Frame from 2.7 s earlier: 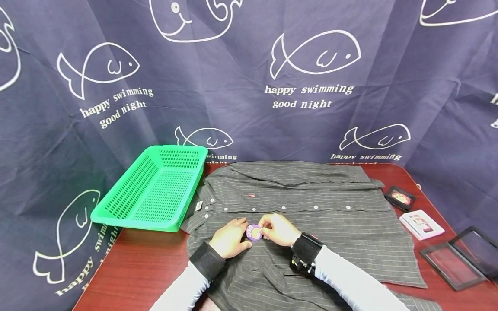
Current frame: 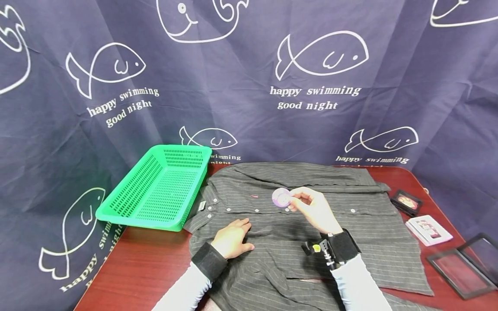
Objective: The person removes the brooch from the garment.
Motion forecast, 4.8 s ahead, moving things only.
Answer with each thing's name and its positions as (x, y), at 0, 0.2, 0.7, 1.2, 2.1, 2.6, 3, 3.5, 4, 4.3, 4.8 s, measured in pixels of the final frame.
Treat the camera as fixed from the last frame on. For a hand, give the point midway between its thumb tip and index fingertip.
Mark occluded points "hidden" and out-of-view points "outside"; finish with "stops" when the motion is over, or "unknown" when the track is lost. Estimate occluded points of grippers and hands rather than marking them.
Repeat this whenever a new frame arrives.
round purple brooch: (282, 198) (282, 198) (281, 200) (285, 197) (283, 196) (277, 202) (274, 205) (273, 204) (276, 206) stops
right hand: (293, 200) (294, 200) (293, 202) (298, 199) (298, 200) (291, 206) (288, 210) (290, 206) (295, 200) (286, 202) (281, 210)

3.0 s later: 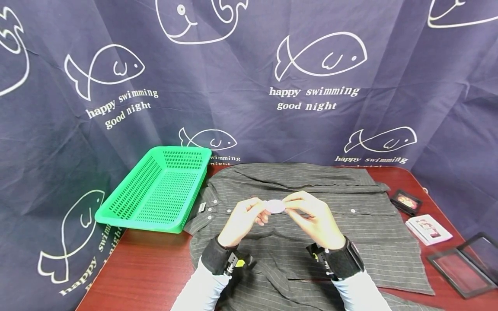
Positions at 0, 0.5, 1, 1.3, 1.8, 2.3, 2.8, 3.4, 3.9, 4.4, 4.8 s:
right hand: (289, 210) (291, 206) (295, 200) (287, 202) (282, 211) (281, 211) (281, 210) (282, 210) (281, 212) (281, 210) (284, 207)

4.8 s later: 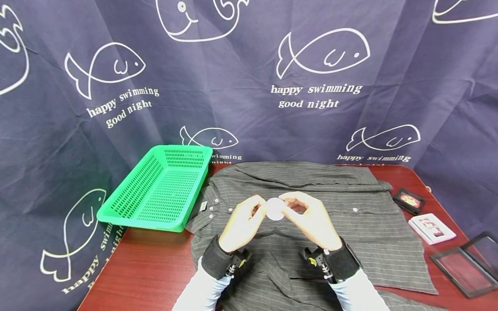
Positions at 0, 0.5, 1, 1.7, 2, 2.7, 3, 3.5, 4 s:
round purple brooch: (275, 209) (272, 209) (271, 209) (274, 210) (277, 210) (300, 207) (313, 208) (348, 213) hidden
left hand: (273, 210) (270, 209) (269, 209) (270, 211) (269, 209) (264, 219) (263, 227) (263, 240) unknown
right hand: (285, 206) (290, 210) (285, 213) (288, 216) (291, 215) (313, 213) (327, 215) (362, 221) unknown

